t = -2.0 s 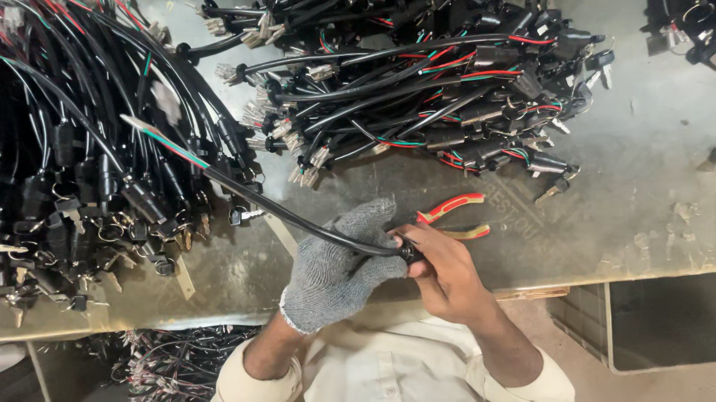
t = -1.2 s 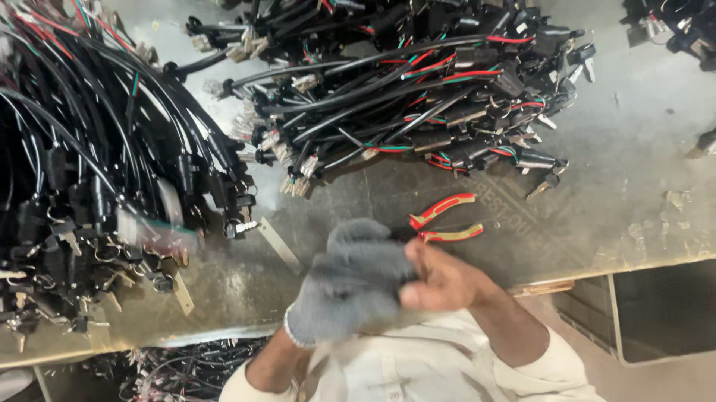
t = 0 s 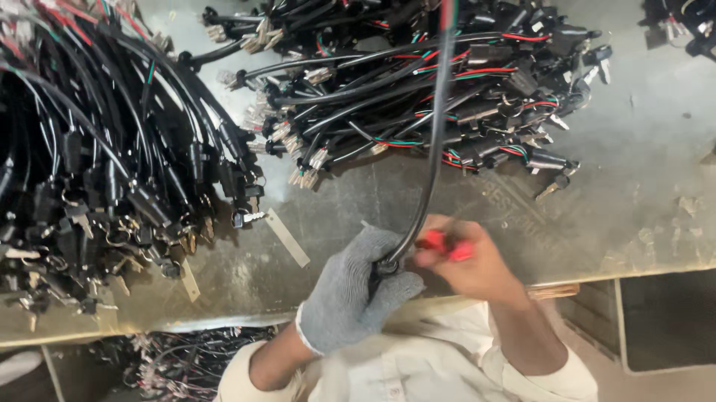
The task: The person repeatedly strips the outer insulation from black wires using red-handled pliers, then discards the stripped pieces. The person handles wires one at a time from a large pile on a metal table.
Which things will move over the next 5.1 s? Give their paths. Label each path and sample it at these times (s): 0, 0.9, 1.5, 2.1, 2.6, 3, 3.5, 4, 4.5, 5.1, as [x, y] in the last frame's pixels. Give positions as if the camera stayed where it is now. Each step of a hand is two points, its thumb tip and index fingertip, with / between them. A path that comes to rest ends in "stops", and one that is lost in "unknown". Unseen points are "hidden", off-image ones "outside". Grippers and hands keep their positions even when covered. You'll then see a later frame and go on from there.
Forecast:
red and yellow handled pliers: [445, 243] [420, 256] [423, 260] [431, 262] [433, 214] [446, 209] stops
black ignition switch cable: [432, 173] [401, 168] [455, 173] [463, 191] [146, 147] hidden hidden hidden hidden hidden
black ignition switch cable: hidden hidden hidden hidden hidden [449, 11] [557, 209] [355, 260] [489, 326] [425, 169]
left hand: [409, 280]/[400, 244] [402, 276]/[378, 227] [367, 267]/[378, 230] [405, 310]/[408, 242] [200, 229]/[160, 191] [347, 229]/[324, 185] [428, 247]/[436, 221] [282, 235]/[337, 210] [529, 360]/[548, 335] [403, 237]/[392, 214]
right hand: [420, 257]/[421, 224] [408, 260]/[413, 234] [413, 268]/[422, 248] [391, 258]/[414, 244] [428, 211]/[444, 164] [524, 14]/[536, 22] [550, 237]/[507, 245] [379, 285]/[383, 267] [522, 366]/[512, 313] [521, 203]/[490, 142]

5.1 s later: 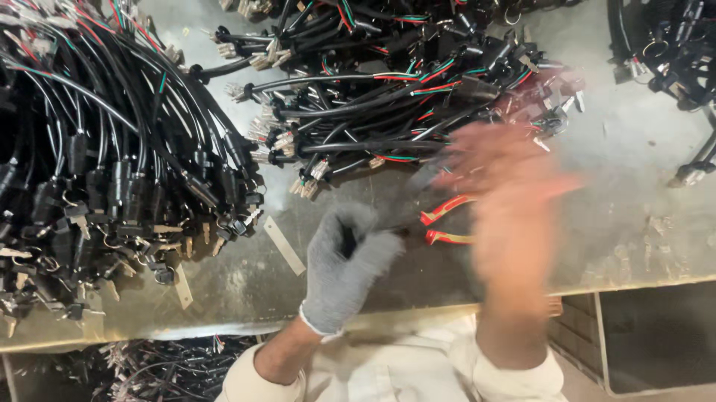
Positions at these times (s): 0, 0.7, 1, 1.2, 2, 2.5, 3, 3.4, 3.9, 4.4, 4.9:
red and yellow handled pliers: [439, 223] [439, 223] [439, 223] [439, 223] [439, 223] [439, 223] [439, 223] [453, 224] [421, 259] [415, 268] [424, 272]
black ignition switch cable: [420, 184] [300, 249] [294, 272] [295, 280] [370, 186] [315, 260] [370, 158] [475, 195] [451, 234] [436, 220] [446, 203]
left hand: [398, 248]/[388, 226] [392, 276]/[372, 253] [392, 287]/[379, 262] [397, 285]/[382, 261] [408, 273]/[402, 230] [407, 323]/[406, 313] [369, 246]/[374, 217] [385, 271]/[401, 251] [373, 278]/[379, 235] [395, 294]/[374, 235] [396, 292]/[387, 251]
right hand: [510, 214]/[482, 159] [403, 272]/[408, 241] [413, 276]/[414, 234] [415, 267]/[405, 235] [415, 272]/[406, 269] [420, 321]/[398, 287] [383, 288]/[411, 230] [436, 246]/[457, 218] [400, 267]/[415, 247] [407, 277]/[405, 247] [407, 276]/[420, 259]

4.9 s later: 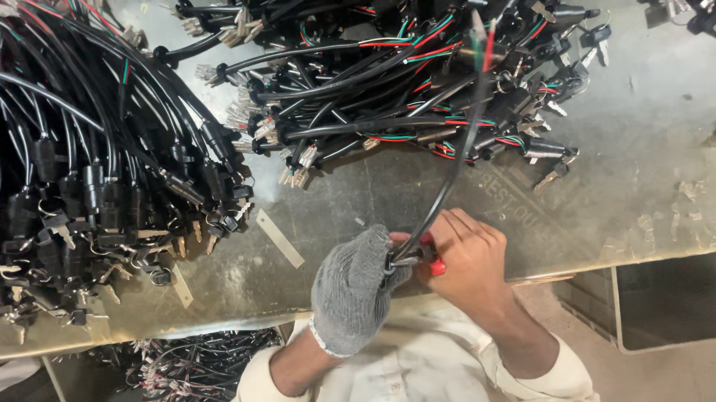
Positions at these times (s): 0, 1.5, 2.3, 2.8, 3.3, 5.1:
red and yellow handled pliers: [428, 255] [417, 252] [419, 221] [436, 218] stops
black ignition switch cable: [450, 181] [445, 202] [301, 189] [107, 119] stops
black ignition switch cable: hidden hidden hidden [519, 85] [526, 266] [379, 146]
left hand: [401, 275]/[388, 235] [402, 274]/[392, 213] [299, 262]/[284, 224] [383, 240]/[370, 195] [400, 223]/[410, 210] [373, 244]/[388, 225]
right hand: [413, 257]/[425, 238] [411, 258]/[414, 229] [391, 235]/[420, 200] [498, 129]/[512, 118] [539, 281]/[467, 289] [415, 224]/[395, 193]

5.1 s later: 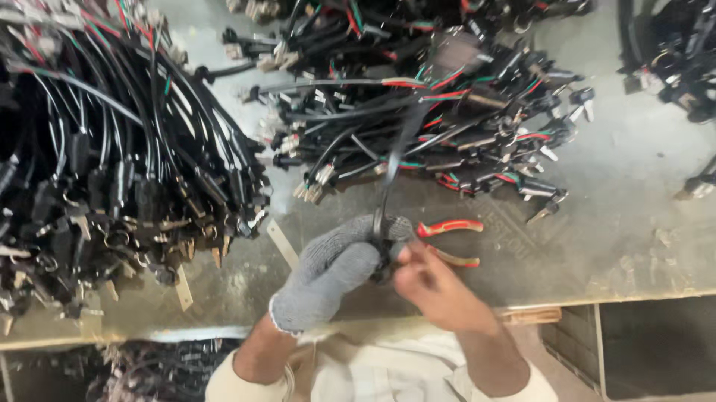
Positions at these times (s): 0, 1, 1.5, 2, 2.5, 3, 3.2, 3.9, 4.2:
red and yellow handled pliers: [439, 241] [439, 241] [439, 241] [439, 241] [474, 239] [421, 255] [417, 260] [412, 275] [407, 270]
black ignition switch cable: [392, 173] [331, 222] [339, 292] [352, 172] [427, 186] [438, 205] [416, 205] [439, 201] [431, 194]
left hand: [381, 261]/[395, 246] [402, 276]/[376, 225] [397, 338]/[401, 292] [362, 252]/[368, 222] [384, 281]/[397, 256] [378, 295]/[377, 229] [393, 297]/[369, 235] [372, 276]/[371, 238] [375, 278]/[365, 230]
right hand: [419, 247]/[400, 219] [405, 272]/[395, 259] [402, 321]/[395, 301] [390, 288]/[412, 228] [422, 265]/[424, 238] [396, 253]/[409, 236] [410, 270]/[416, 242] [397, 280]/[407, 255] [395, 278]/[407, 258]

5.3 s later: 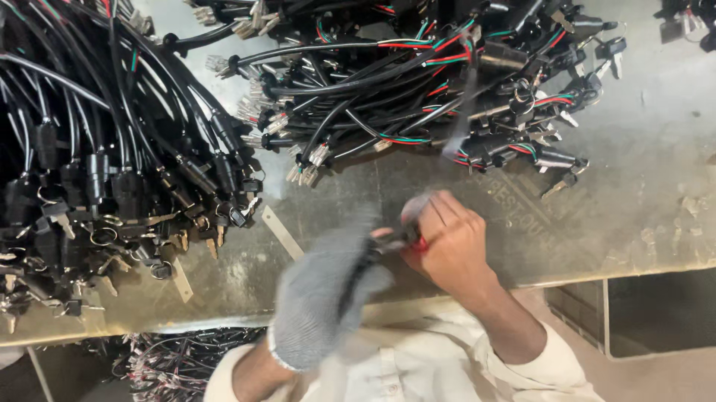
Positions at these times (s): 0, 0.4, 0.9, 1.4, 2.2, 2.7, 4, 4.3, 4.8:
red and yellow handled pliers: [414, 241] [442, 211] stops
black ignition switch cable: [439, 173] [128, 98] [107, 71] stops
black ignition switch cable: hidden hidden [440, 168] [328, 362] [527, 363] [377, 155] [294, 229] [330, 181] [327, 259]
left hand: [368, 283]/[353, 226] [242, 209]/[182, 177] [435, 250]/[432, 217] [400, 245]/[409, 215] [476, 350]/[480, 331] [368, 250]/[393, 233] [392, 259]/[377, 228] [399, 261]/[382, 225] [399, 321]/[404, 296]
right hand: [402, 239]/[413, 218] [445, 83]/[453, 33] [429, 224]/[428, 230] [331, 371]/[327, 334] outside/[691, 372] [404, 232]/[388, 186] [408, 257]/[405, 227] [407, 258]/[400, 244] [418, 301]/[400, 273]

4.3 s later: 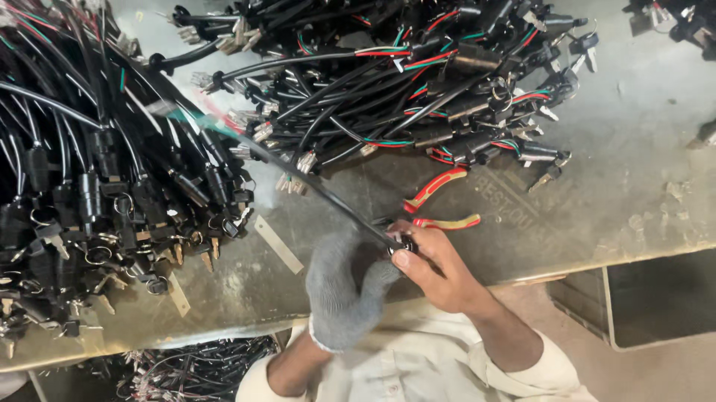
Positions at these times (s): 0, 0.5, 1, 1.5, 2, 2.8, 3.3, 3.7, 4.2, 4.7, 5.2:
red and yellow handled pliers: [427, 209] [427, 209] [427, 209] [462, 209] [423, 245] [419, 255] [412, 263] [407, 256] [411, 203] stops
black ignition switch cable: [319, 188] [321, 264] [361, 147] [441, 174] [439, 181] [434, 179] [440, 191] [427, 229] [64, 132] hidden hidden
black ignition switch cable: hidden hidden hidden hidden hidden hidden hidden hidden hidden [444, 72] [391, 210]
left hand: [391, 262]/[372, 228] [393, 321]/[397, 296] [379, 251]/[384, 212] [376, 269]/[391, 245] [370, 267]/[370, 216] [377, 270]/[371, 231] [394, 298]/[383, 232] [385, 277]/[373, 224] [191, 218]/[62, 196] [381, 267]/[355, 202] [344, 224]/[356, 211]
right hand: [400, 259]/[393, 246] [415, 302]/[397, 275] [412, 259]/[412, 211] [431, 234]/[443, 201] [412, 242]/[410, 216] [408, 253]/[422, 241] [392, 263]/[407, 242] [398, 267]/[402, 238] [407, 111]/[424, 54] [465, 134]/[457, 120] [391, 257]/[378, 259]

